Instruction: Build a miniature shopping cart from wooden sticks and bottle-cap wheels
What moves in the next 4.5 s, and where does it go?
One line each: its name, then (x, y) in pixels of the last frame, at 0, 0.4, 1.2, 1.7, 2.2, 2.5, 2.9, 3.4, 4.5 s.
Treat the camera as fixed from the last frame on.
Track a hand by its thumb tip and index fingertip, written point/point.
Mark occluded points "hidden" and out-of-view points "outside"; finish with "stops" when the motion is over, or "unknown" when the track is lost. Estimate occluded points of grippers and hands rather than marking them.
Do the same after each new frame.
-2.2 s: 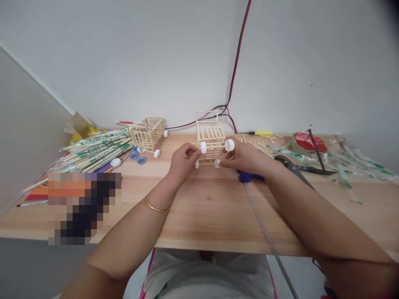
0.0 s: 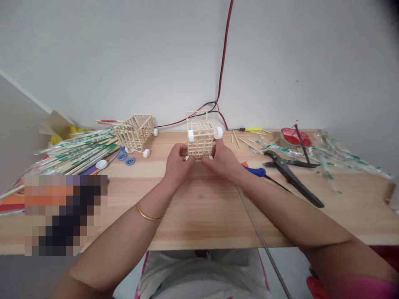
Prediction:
miniature wooden stick shopping cart with white wheels: (201, 139) (199, 139) (197, 139) (199, 140) (199, 139) (201, 137) (200, 137) (201, 134) (193, 131)
left hand: (193, 157)/(190, 151) (192, 155)/(188, 152) (187, 150)/(184, 149) (189, 153)/(187, 148) (188, 148)/(183, 143) (190, 149)/(182, 140) (187, 147)/(180, 138) (183, 142)/(175, 133) (197, 154)/(173, 120)
right hand: (203, 156)/(209, 145) (203, 157)/(208, 146) (203, 149)/(208, 144) (205, 145)/(211, 143) (206, 144)/(213, 143) (209, 141)/(217, 139) (208, 143)/(214, 127) (209, 143)/(218, 131) (209, 133)/(212, 137)

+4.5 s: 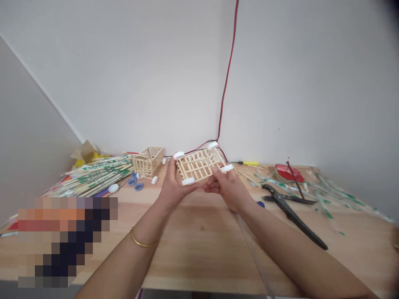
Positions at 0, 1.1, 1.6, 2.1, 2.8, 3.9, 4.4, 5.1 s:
miniature wooden stick shopping cart with white wheels: (199, 164) (211, 183) (210, 184) (209, 184) (209, 185) (209, 181) stops
left hand: (202, 184)/(184, 155) (210, 197)/(202, 166) (211, 200)/(201, 166) (210, 201)/(201, 166) (211, 201)/(205, 168) (205, 192)/(202, 166) (206, 189)/(202, 166) (206, 188)/(204, 168)
right hand: (212, 167)/(215, 170) (217, 186)/(212, 180) (218, 187)/(213, 182) (219, 186)/(213, 183) (218, 187)/(210, 180) (217, 185)/(208, 179) (215, 182)/(216, 184) (205, 198)/(209, 193)

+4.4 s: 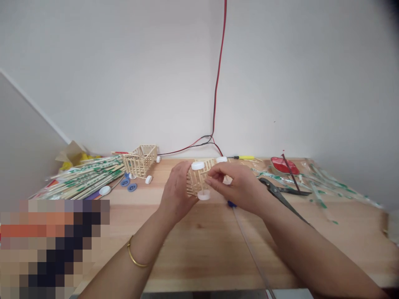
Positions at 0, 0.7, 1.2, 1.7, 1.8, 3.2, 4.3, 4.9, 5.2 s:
miniature wooden stick shopping cart with white wheels: (202, 177) (202, 176) (201, 168) (205, 171) stops
left hand: (201, 187)/(195, 164) (201, 186)/(198, 165) (201, 188)/(179, 152) (201, 192)/(183, 153) (201, 192)/(183, 153) (201, 194)/(184, 157) stops
right hand: (209, 180)/(211, 182) (200, 197)/(204, 191) (237, 163)/(235, 156) (237, 168)/(233, 162) (235, 172)/(229, 165) (232, 164)/(233, 165) stops

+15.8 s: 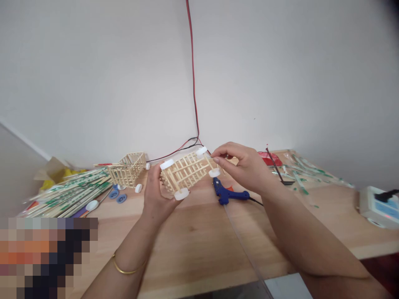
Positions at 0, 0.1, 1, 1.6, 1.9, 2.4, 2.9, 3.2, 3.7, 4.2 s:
miniature wooden stick shopping cart with white wheels: (186, 172) (184, 172) (183, 169) (185, 176) (185, 176) (186, 174) (172, 168) (169, 166) (181, 169) (193, 166)
left hand: (186, 190)/(166, 162) (185, 190)/(165, 162) (188, 191)/(161, 157) (187, 190)/(170, 163) (187, 190)/(175, 165) (189, 193)/(158, 159) (145, 167)/(165, 161) (150, 168)/(173, 165) (159, 169)/(182, 169) (170, 175)/(200, 184)
right hand: (217, 159)/(212, 161) (216, 160)/(209, 162) (219, 153)/(216, 157) (217, 157)/(213, 160) (216, 157)/(212, 161) (220, 155)/(216, 160) (229, 141)/(226, 145) (215, 157)/(212, 153) (193, 176)/(192, 175) (203, 167)/(211, 173)

